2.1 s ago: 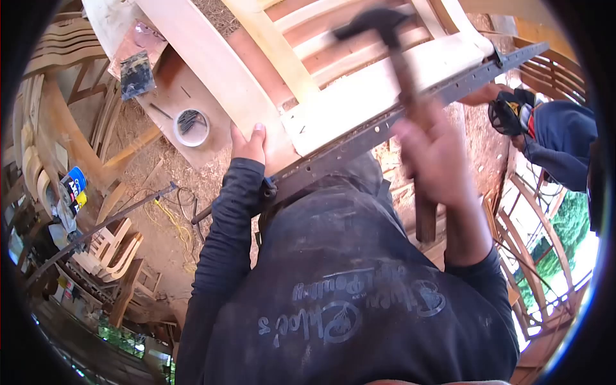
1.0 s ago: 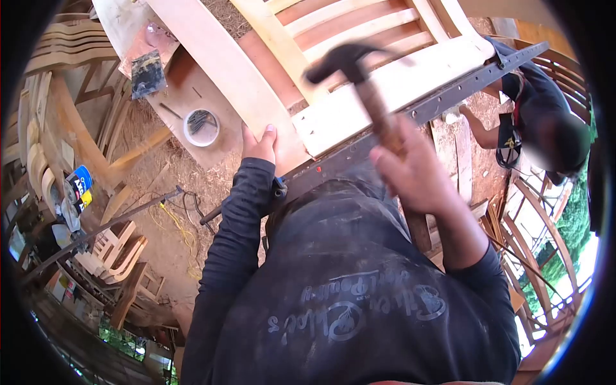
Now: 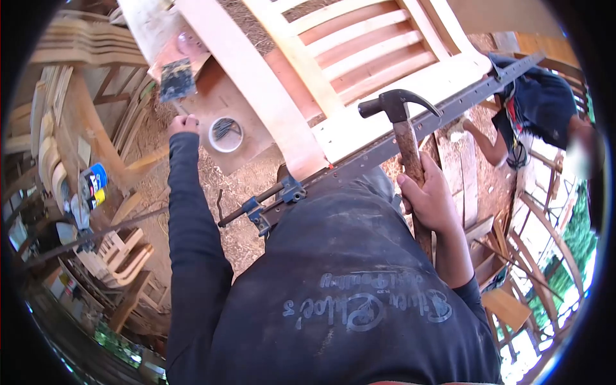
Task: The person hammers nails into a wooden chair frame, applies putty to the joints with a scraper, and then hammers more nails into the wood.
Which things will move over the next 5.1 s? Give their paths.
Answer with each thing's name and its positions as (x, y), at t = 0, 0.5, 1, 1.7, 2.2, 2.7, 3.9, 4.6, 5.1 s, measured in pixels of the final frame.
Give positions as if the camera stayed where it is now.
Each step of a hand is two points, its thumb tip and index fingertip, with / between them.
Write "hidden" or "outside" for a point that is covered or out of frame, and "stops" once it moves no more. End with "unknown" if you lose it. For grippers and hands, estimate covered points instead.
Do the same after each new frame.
claw hammer with wooden handle: (409, 154) (416, 146) (430, 93) (397, 103) (408, 88) (420, 84) (413, 78) (439, 115) (419, 124)
thin metal nail punch: (228, 108) (324, 105) (334, 106) (334, 104) (332, 106) (326, 103) (328, 110) (323, 106) (336, 116)
left hand: (196, 113)/(194, 117) (320, 113)/(322, 112) (327, 114)/(324, 114) (328, 115)/(325, 115) (326, 117)/(323, 116) (323, 116)/(320, 117) (321, 116)/(320, 114) (320, 115)/(321, 115) (331, 128)/(329, 125)
right hand: (402, 177)/(405, 167) (408, 163)/(409, 153) (421, 106)/(423, 85) (404, 105)/(401, 90) (408, 99)/(404, 76) (414, 99)/(416, 72) (411, 96)/(408, 72) (436, 126)/(439, 98) (418, 142)/(420, 110)

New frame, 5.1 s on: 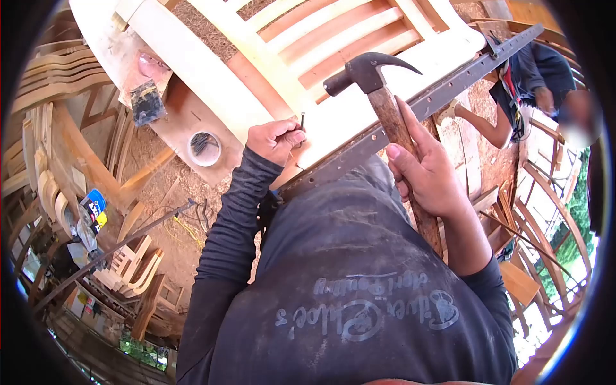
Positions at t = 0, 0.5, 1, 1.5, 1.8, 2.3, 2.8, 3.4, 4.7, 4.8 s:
claw hammer with wooden handle: (395, 127) (381, 134) (381, 124) (395, 117) (424, 109) (400, 103) (372, 147) (394, 147) (367, 291) (368, 284)
thin metal nail punch: (302, 123) (308, 127) (305, 128) (305, 128) (302, 125) (305, 129) (301, 132) (216, 106) (186, 126) (186, 126)
left hand: (301, 134)/(299, 130) (305, 134)/(302, 129) (304, 137)/(301, 133) (301, 133)/(298, 128) (299, 133)/(296, 130) (301, 136)/(298, 132) (298, 139)/(296, 133) (240, 112)/(241, 111) (239, 307)/(177, 286) (261, 335)/(206, 329)
right hand: (392, 150)/(396, 108) (394, 146)/(392, 97) (391, 129)/(387, 84) (395, 139)/(397, 90) (418, 131)/(425, 84) (406, 128)/(406, 83) (374, 163)/(372, 108) (384, 174)/(398, 124) (363, 286)/(369, 285) (361, 286)/(364, 283)

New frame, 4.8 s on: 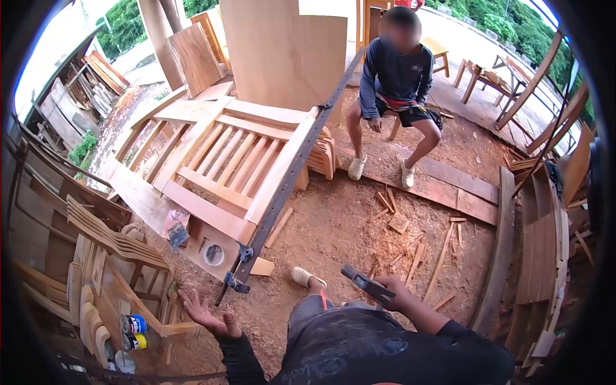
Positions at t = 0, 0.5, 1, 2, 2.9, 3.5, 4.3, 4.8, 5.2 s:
claw hammer with wooden handle: (375, 290) (365, 331) (229, 380) (221, 353) outside outside outside outside outside
left hand: (229, 313)/(182, 298) (240, 367)/(192, 350) outside outside (131, 368)/(130, 366) (132, 376)/(131, 372) (130, 369)/(131, 368) (133, 360)/(131, 359) (129, 365)/(129, 365)
right hand: (367, 294)/(373, 293) (368, 327)/(378, 326) (223, 381)/(233, 382) (226, 361)/(232, 359) outside outside outside outside outside

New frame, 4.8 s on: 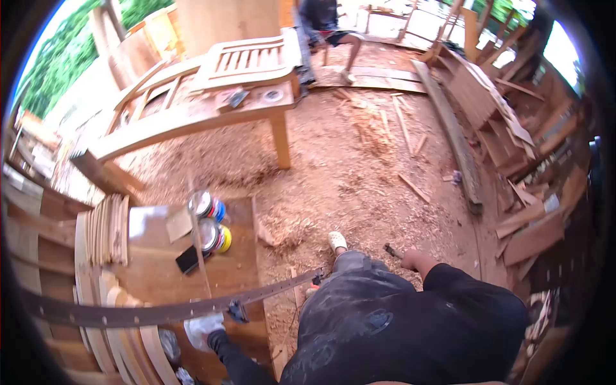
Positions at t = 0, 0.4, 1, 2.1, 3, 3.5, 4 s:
claw hammer with wooden handle: (397, 253) (408, 252) (406, 195) (405, 98) (335, 24) (301, 14) (287, 14)
small nail: hidden hidden hidden hidden hidden (305, 21) (279, 41)
left hand: (209, 318)/(206, 323) (208, 329)/(208, 333) (341, 254)/(339, 257) (385, 84)/(384, 88) (328, 32)/(328, 32) (306, 20)/(305, 21) (280, 39)/(278, 41)
right hand: (401, 265)/(406, 262) (415, 264)/(416, 261) (416, 203)/(413, 203) (399, 100)/(403, 104) (337, 26)/(337, 26) (303, 15)/(302, 16) (290, 15)/(291, 15)

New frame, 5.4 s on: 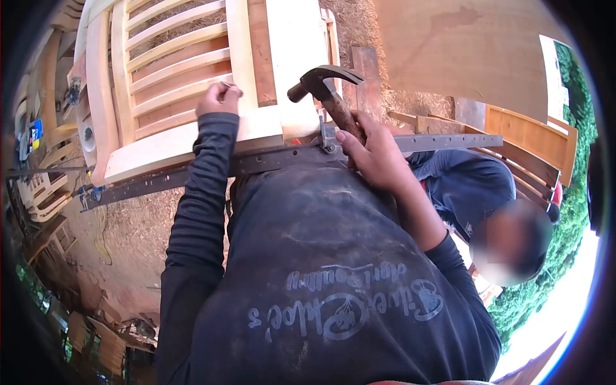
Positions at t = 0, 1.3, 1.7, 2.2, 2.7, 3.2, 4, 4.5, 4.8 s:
claw hammer with wooden handle: (345, 120) (394, 156) (368, 150) (371, 142) (360, 118) (311, 75) (262, 68) (242, 50) (245, 58)
small nail: (227, 86) hidden hidden hidden hidden (256, 105) stops
left hand: (233, 90)/(234, 91) (249, 135)/(257, 135) (245, 133)/(253, 132) (237, 138)/(245, 137) (160, 166)/(159, 163) (253, 109)/(251, 110) (254, 117)/(254, 112) (256, 118)/(255, 113) (255, 112)/(252, 113)
right hand: (342, 135)/(347, 123) (388, 172)/(391, 157) (364, 166)/(367, 149) (365, 155)/(369, 139) (351, 127)/(356, 115) (306, 87)/(308, 76) (279, 72)/(256, 56) (256, 65)/(236, 46) (259, 66)/(236, 48)

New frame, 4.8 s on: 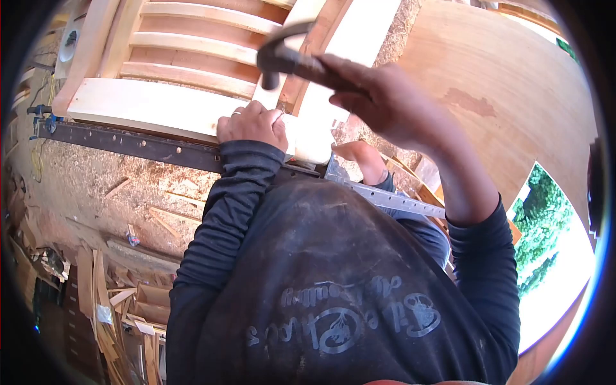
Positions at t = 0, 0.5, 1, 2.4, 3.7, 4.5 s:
claw hammer with wooden handle: (327, 77) (322, 45) (310, 22) (313, 25) (347, 36) (353, 85)
left hand: (280, 119)/(274, 116) (279, 116)/(266, 122) (231, 99)/(224, 102) (193, 96)/(194, 78) (193, 92)/(194, 75) (216, 118)/(220, 92)
right hand: (339, 99)/(323, 58) (333, 73)/(310, 30) (327, 60)/(292, 26) (338, 54)/(311, 30) (342, 76)/(322, 27) (368, 105)/(342, 60)

